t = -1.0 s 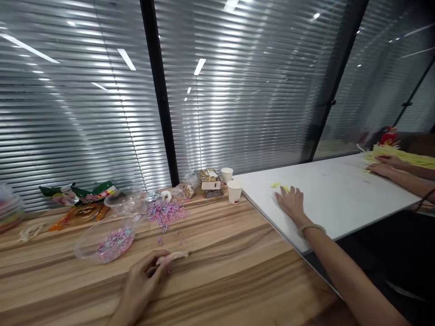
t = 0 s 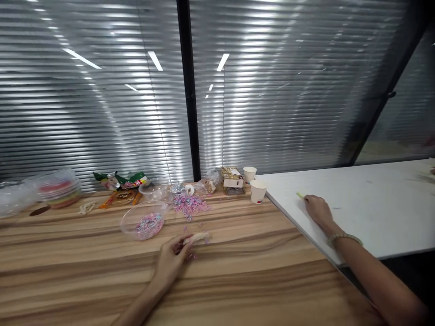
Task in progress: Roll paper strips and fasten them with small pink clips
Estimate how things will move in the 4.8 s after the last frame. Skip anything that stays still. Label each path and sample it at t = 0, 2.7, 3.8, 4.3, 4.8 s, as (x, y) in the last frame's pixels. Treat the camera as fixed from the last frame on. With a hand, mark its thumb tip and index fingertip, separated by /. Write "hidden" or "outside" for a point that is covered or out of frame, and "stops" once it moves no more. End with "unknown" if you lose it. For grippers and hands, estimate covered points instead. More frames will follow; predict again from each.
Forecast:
yellow paper strips: hidden (194, 237) (198, 239) (198, 248) (199, 251)

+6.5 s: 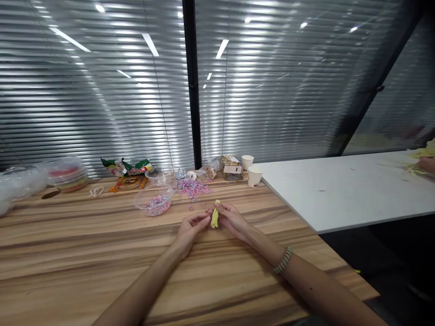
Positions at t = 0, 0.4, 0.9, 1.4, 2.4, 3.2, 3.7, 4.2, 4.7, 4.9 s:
yellow paper strips: (215, 216) (220, 203) (214, 213) (214, 214) (219, 209) (214, 216) (207, 220) (207, 217) stops
left hand: (209, 219)/(210, 215) (200, 218)/(199, 217) (203, 218)/(204, 217) (208, 222)/(210, 219) (208, 215)/(210, 219) (203, 215)/(204, 210) (207, 220)/(206, 212) (207, 220)/(205, 212) (209, 221)/(208, 212) (209, 221)/(209, 213)
right hand: (218, 205)/(210, 209) (220, 202)/(217, 209) (212, 218)/(212, 213) (210, 218)/(208, 219) (213, 212)/(211, 213) (214, 211)/(204, 216) (211, 222)/(206, 208) (212, 221)/(207, 224) (213, 221)/(206, 218) (213, 220)/(206, 217)

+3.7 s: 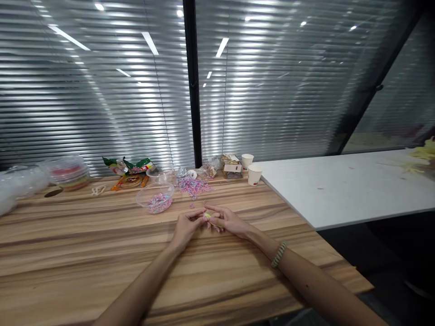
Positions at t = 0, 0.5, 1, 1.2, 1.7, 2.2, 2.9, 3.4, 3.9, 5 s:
yellow paper strips: (209, 217) (208, 215) (206, 214) (206, 214) (213, 206) (210, 208) (207, 214) (208, 213) (212, 214) (225, 198)
left hand: (208, 218)/(208, 210) (209, 217)/(206, 210) (210, 219)/(209, 210) (210, 219)/(210, 211) (211, 216)/(214, 220) (204, 212)/(205, 220) (200, 207)/(206, 211) (193, 204)/(194, 206) (209, 216)/(208, 212) (207, 224)/(203, 218)
right hand: (212, 219)/(207, 206) (213, 218)/(209, 222) (215, 218)/(207, 216) (215, 218)/(207, 215) (216, 209)/(212, 209) (216, 212)/(211, 209) (218, 219)/(208, 211) (217, 218)/(209, 213) (213, 218)/(208, 213) (222, 202)/(219, 203)

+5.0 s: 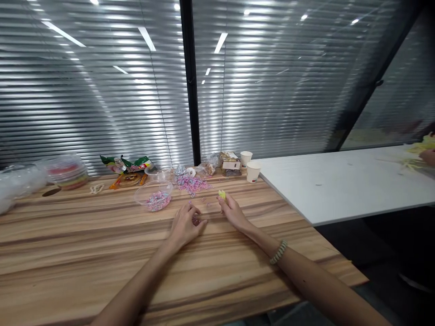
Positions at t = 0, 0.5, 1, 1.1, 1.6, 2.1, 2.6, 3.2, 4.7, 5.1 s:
yellow paper strips: (222, 196) (211, 206) (214, 209) (215, 206) (215, 210) (217, 206) (211, 202) (208, 217) (203, 213) (204, 214)
small pink clip: hidden hidden hidden hidden hidden (207, 209) (202, 207) (203, 216) hidden hidden
left hand: (204, 221)/(201, 216) (204, 219)/(204, 217) (207, 215)/(207, 215) (207, 215)/(206, 217) (207, 215)/(206, 218) (204, 212)/(208, 214) (200, 209)/(201, 204) (205, 217)/(206, 208) (207, 215)/(206, 214) (206, 215)/(205, 219)
right hand: (220, 200)/(217, 200) (213, 208)/(213, 204) (208, 213)/(204, 215) (208, 211)/(204, 216) (209, 215)/(207, 216) (210, 209)/(208, 209) (211, 206)/(205, 207) (211, 216)/(204, 226) (213, 217)/(210, 217) (213, 219)/(212, 215)

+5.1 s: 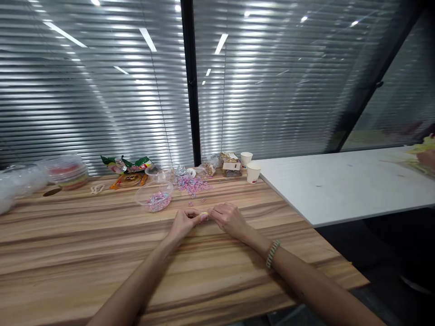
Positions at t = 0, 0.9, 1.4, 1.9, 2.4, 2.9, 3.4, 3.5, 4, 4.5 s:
yellow paper strips: (205, 215) (204, 212) (207, 209) (206, 209) (206, 209) (205, 211) (206, 208) (206, 209) (204, 215) (209, 205)
left hand: (207, 216)/(206, 220) (206, 214)/(205, 215) (203, 212)/(204, 208) (202, 210)/(204, 210) (202, 210)/(203, 212) (202, 211)/(204, 214) (203, 211)/(204, 203) (204, 212)/(204, 203) (209, 220)/(209, 210) (208, 213)/(209, 219)
right hand: (214, 219)/(212, 216) (213, 216)/(209, 217) (212, 212)/(213, 221) (211, 213)/(209, 221) (210, 213)/(211, 223) (211, 214)/(212, 224) (212, 211)/(208, 219) (212, 213)/(209, 221) (210, 218)/(204, 221) (214, 209)/(210, 211)

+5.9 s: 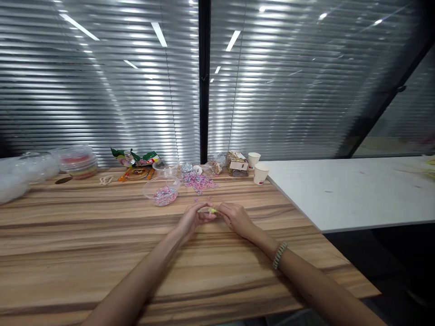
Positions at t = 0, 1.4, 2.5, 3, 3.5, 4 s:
yellow paper strips: (213, 211) (213, 208) (212, 210) (210, 208) (210, 207) (212, 201)
left hand: (207, 205)/(211, 205) (211, 209)/(210, 205) (212, 213)/(214, 210) (212, 212)/(214, 206) (210, 211)/(211, 205) (207, 206)/(206, 201)
right hand: (222, 216)/(213, 208) (219, 211)/(217, 204) (221, 205)/(217, 210) (220, 207)/(215, 205) (219, 209)/(215, 202) (222, 203)/(219, 200)

